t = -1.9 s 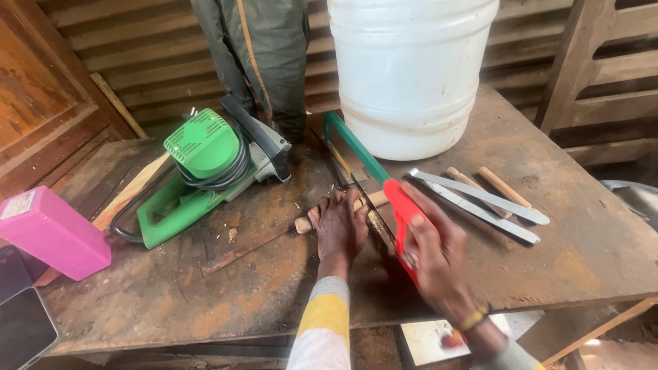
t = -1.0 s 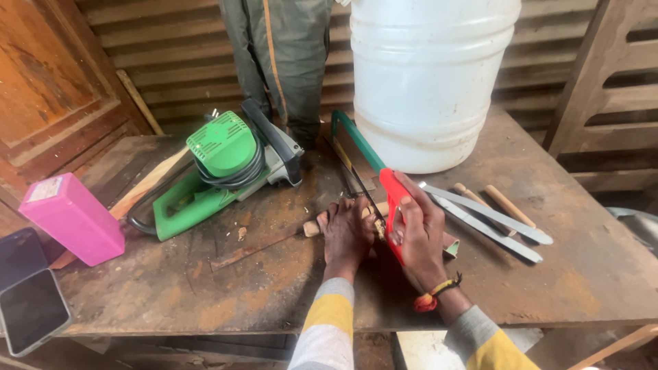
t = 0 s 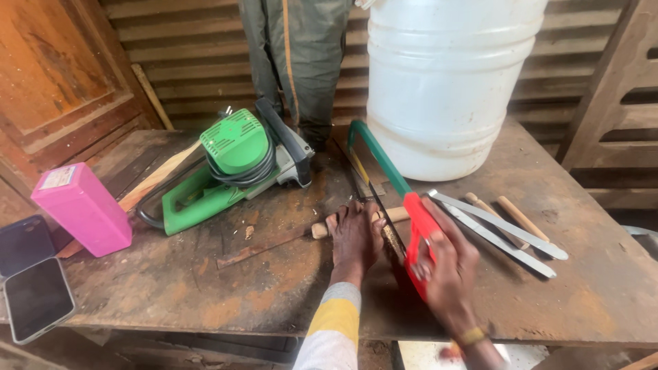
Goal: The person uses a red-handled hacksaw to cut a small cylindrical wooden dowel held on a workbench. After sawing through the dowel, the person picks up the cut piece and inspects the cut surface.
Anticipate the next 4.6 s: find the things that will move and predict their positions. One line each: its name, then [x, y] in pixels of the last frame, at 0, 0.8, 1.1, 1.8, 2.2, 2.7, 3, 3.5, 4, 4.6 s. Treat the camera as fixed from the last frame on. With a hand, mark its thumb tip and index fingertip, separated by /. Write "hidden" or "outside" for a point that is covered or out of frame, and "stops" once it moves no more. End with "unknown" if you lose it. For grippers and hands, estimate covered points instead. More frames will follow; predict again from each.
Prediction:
red-handled hacksaw with green frame: [408, 197] [396, 178] [408, 199] [409, 198] [404, 186] [402, 183] [413, 195] [403, 177] [398, 179] [399, 182]
right hand: [435, 235]/[428, 204] [419, 207]/[407, 179] [438, 236]/[428, 205] [438, 235]/[427, 204] [434, 222]/[419, 192] [426, 218]/[415, 188] [441, 234]/[430, 202] [427, 208]/[413, 178] [421, 211]/[407, 182] [424, 213]/[411, 184]

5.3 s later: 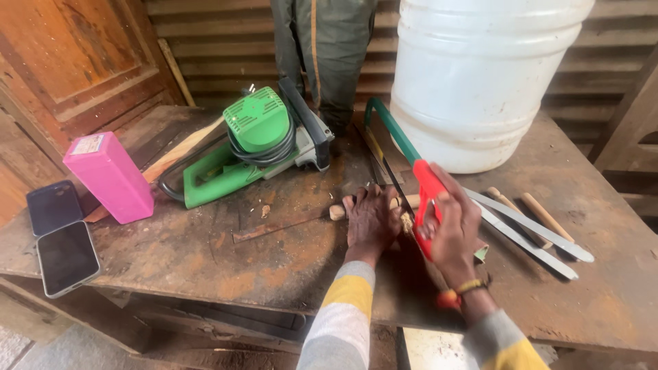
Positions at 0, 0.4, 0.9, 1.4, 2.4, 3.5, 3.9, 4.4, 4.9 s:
red-handled hacksaw with green frame: [418, 164] [439, 198] [427, 183] [421, 167] [433, 183] [444, 197] [451, 191] [443, 187] [445, 193]
right hand: [443, 195]/[429, 163] [474, 242]/[462, 203] [454, 220]/[443, 188] [447, 201]/[433, 169] [462, 222]/[452, 191] [475, 240]/[464, 204] [486, 235]/[467, 197] [475, 229]/[459, 193] [476, 235]/[465, 202]

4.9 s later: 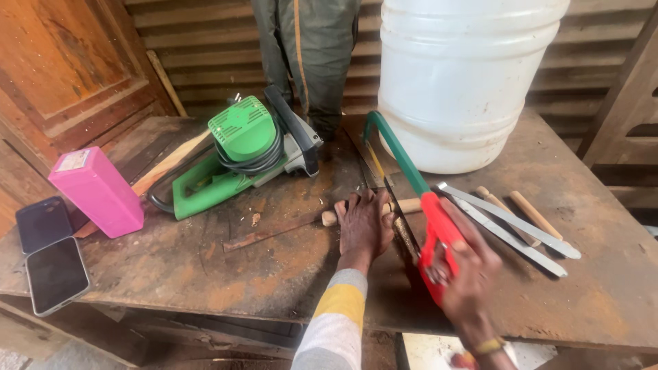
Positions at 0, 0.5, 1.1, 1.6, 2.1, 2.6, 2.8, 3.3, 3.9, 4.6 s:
red-handled hacksaw with green frame: [427, 196] [432, 206] [417, 187] [424, 191] stops
right hand: [458, 237]/[447, 205] [467, 252]/[456, 214] [446, 228]/[436, 193] [453, 230]/[444, 195] [451, 232]/[442, 200] [452, 232]/[440, 199] [452, 233]/[441, 200] [451, 233]/[441, 199] [451, 234]/[441, 200] [450, 227]/[437, 195]

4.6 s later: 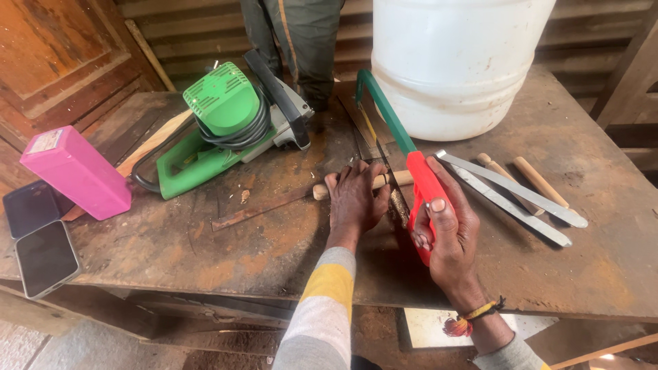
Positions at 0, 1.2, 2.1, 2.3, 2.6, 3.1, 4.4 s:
red-handled hacksaw with green frame: [413, 156] [412, 157] [402, 143] [403, 146] [414, 161] [420, 170] [420, 169]
right hand: [441, 198]/[429, 164] [442, 196]/[432, 162] [430, 176]/[420, 146] [432, 181]/[423, 150] [445, 206]/[438, 172] [454, 220]/[444, 178] [456, 217]/[444, 174]

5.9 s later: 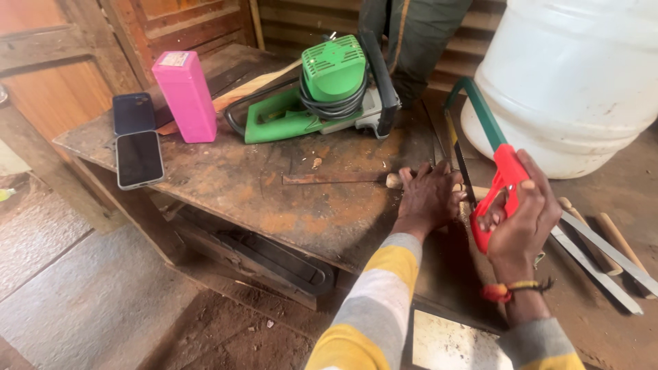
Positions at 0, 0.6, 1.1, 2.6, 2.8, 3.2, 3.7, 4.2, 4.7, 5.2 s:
red-handled hacksaw with green frame: [502, 151] [502, 157] [514, 182] [511, 152] [518, 172] [514, 153] [525, 180] [528, 198] [516, 183] [527, 193]
right hand: [527, 182]/[516, 149] [528, 189]/[517, 157] [544, 234]/[530, 190] [535, 185]/[523, 152] [547, 215]/[540, 178] [539, 190]/[526, 156] [554, 232]/[548, 190] [565, 264]/[554, 214] [541, 242]/[537, 197] [564, 246]/[549, 202]

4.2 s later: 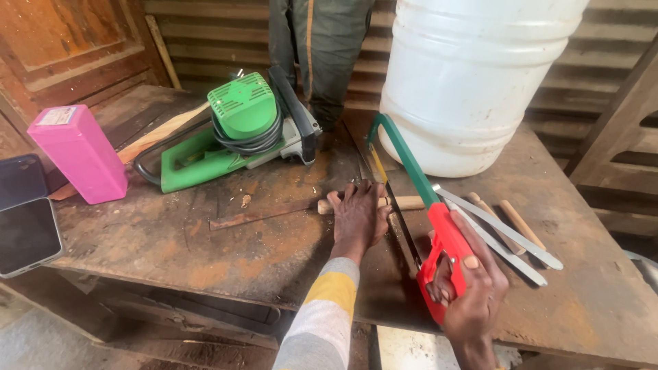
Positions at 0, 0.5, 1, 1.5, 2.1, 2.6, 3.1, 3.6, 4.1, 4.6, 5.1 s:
red-handled hacksaw with green frame: [435, 207] [425, 193] [435, 201] [425, 186] [422, 182] [434, 199] [435, 200] [420, 177] [426, 183] [428, 192] [430, 186]
right hand: [472, 260]/[457, 217] [452, 243]/[444, 202] [470, 243]/[454, 205] [454, 225]/[444, 192] [449, 218]/[441, 186] [463, 245]/[453, 208] [462, 248]/[453, 208] [442, 215]/[434, 183] [456, 226]/[446, 191] [452, 237]/[442, 196] [451, 228]/[442, 193]

